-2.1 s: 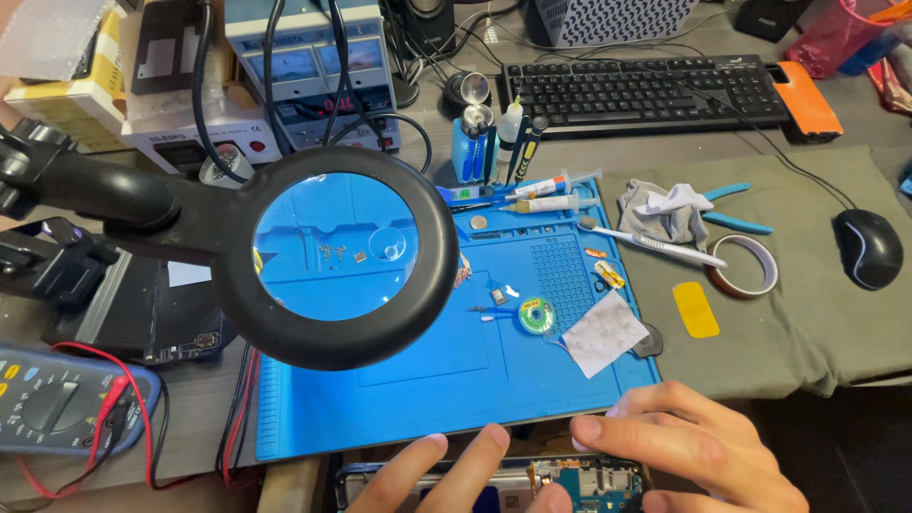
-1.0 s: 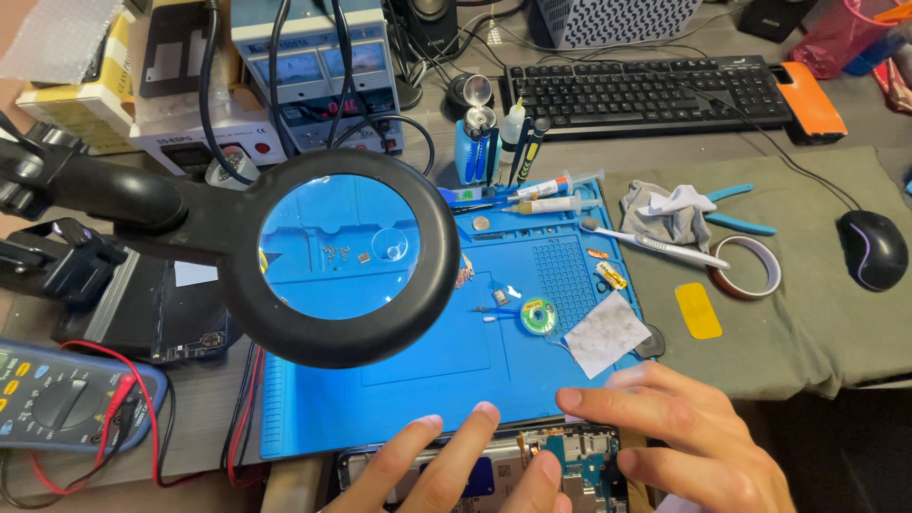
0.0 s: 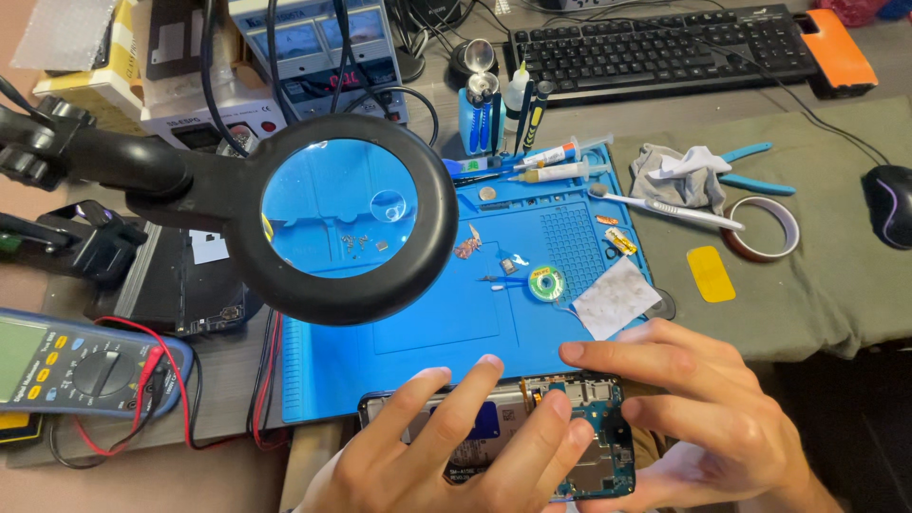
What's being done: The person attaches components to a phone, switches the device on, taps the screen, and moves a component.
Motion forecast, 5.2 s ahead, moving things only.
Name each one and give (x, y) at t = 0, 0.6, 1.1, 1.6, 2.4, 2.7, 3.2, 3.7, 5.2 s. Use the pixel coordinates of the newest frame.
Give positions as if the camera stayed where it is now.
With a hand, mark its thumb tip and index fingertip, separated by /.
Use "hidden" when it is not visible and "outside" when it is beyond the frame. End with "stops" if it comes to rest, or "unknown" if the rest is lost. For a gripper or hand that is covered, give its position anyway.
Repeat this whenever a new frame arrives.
opened smartphone: (496, 442) (497, 440) (497, 439) (497, 436) (482, 416) (479, 414) (480, 414) (483, 414) (481, 392)
blue-green phone circuit board: (596, 439) (595, 435) (596, 433) (595, 430) (570, 399) (565, 397) (565, 397) (570, 396) (559, 374)
left hand: (582, 471)/(586, 436) (573, 459)/(598, 437) (579, 457)/(601, 439) (571, 468)/(593, 439) (571, 466)/(555, 403) (568, 458)/(540, 409) (570, 452)/(529, 407) (566, 463)/(553, 411) (561, 444)/(525, 368)
right hand: outside/(643, 434) outside/(636, 429) outside/(637, 431) (586, 512)/(631, 426) (584, 453)/(558, 459) (601, 464)/(555, 449) (597, 458)/(555, 450) (579, 455)/(557, 453) (568, 449)/(600, 352)

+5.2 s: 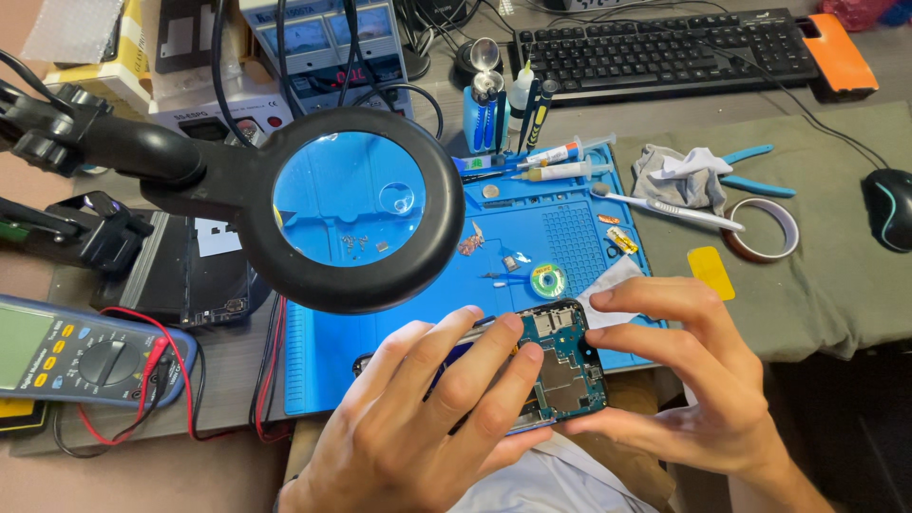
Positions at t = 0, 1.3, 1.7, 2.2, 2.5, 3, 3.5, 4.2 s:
opened smartphone: (484, 382) (501, 375) (506, 379) (512, 374) (517, 375) (518, 372) (518, 372) (568, 463)
blue-green phone circuit board: (561, 365) (562, 366) (558, 372) (542, 372) (543, 375) (544, 373) (544, 372) (590, 443)
left hand: (562, 433)/(529, 357) (553, 440)/(569, 385) (556, 457)/(562, 381) (558, 439)/(546, 375) (564, 437)/(550, 376) (561, 436)/(552, 377) (562, 437)/(550, 377) outside/(599, 421)
right hand: (569, 440)/(602, 344) (576, 451)/(581, 347) (575, 462)/(577, 352) (581, 439)/(558, 376) (579, 445)/(557, 387) (576, 449)/(559, 387) (578, 451)/(560, 385) (612, 469)/(611, 361)

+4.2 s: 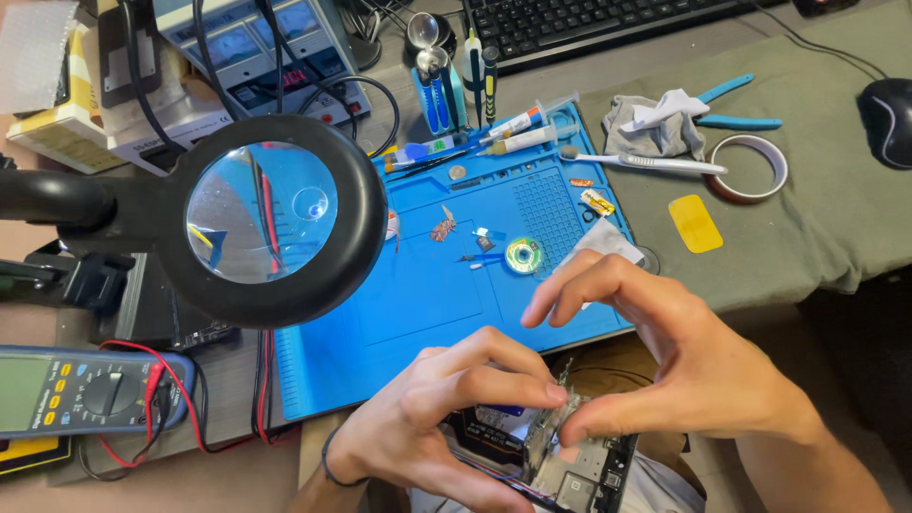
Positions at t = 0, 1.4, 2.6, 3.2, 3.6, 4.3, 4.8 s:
opened smartphone: (527, 450) (537, 445) (537, 444) (537, 450) (535, 450) (519, 435) (504, 384)
blue-green phone circuit board: (549, 427) (559, 423) (565, 420) (559, 425) (558, 427) (545, 412) (561, 375)
left hand: outside/(554, 405) outside/(564, 405) outside/(571, 405) outside/(566, 415) outside/(566, 416) outside/(554, 399) (555, 447)/(566, 377)
right hand: (573, 451)/(564, 340) (568, 459)/(527, 332) (567, 458)/(521, 329) (574, 440)/(536, 320) (577, 433)/(536, 313) (602, 347)/(588, 299) (614, 296)/(595, 310)

